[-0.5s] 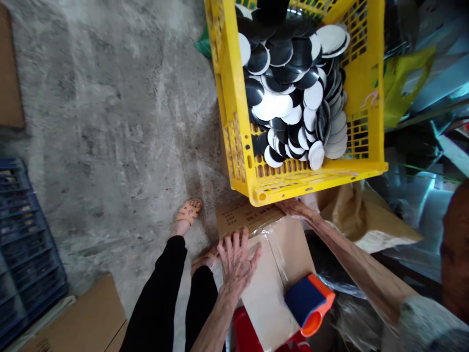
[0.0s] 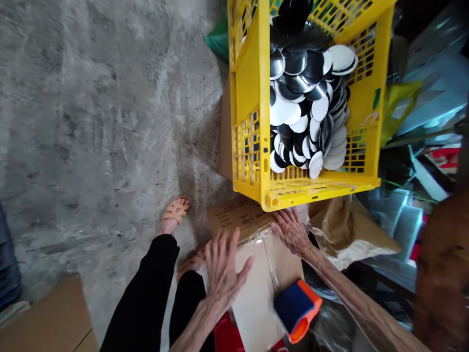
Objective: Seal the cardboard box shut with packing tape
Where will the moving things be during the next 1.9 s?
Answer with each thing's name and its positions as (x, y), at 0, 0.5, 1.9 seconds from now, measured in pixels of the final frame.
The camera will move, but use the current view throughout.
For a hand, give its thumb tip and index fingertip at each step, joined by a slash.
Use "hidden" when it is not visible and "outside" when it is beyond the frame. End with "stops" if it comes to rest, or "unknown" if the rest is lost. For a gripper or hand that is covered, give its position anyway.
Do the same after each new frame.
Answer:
right hand: (273, 224)/(271, 213) (273, 224)/(274, 212) (249, 243)/(245, 231)

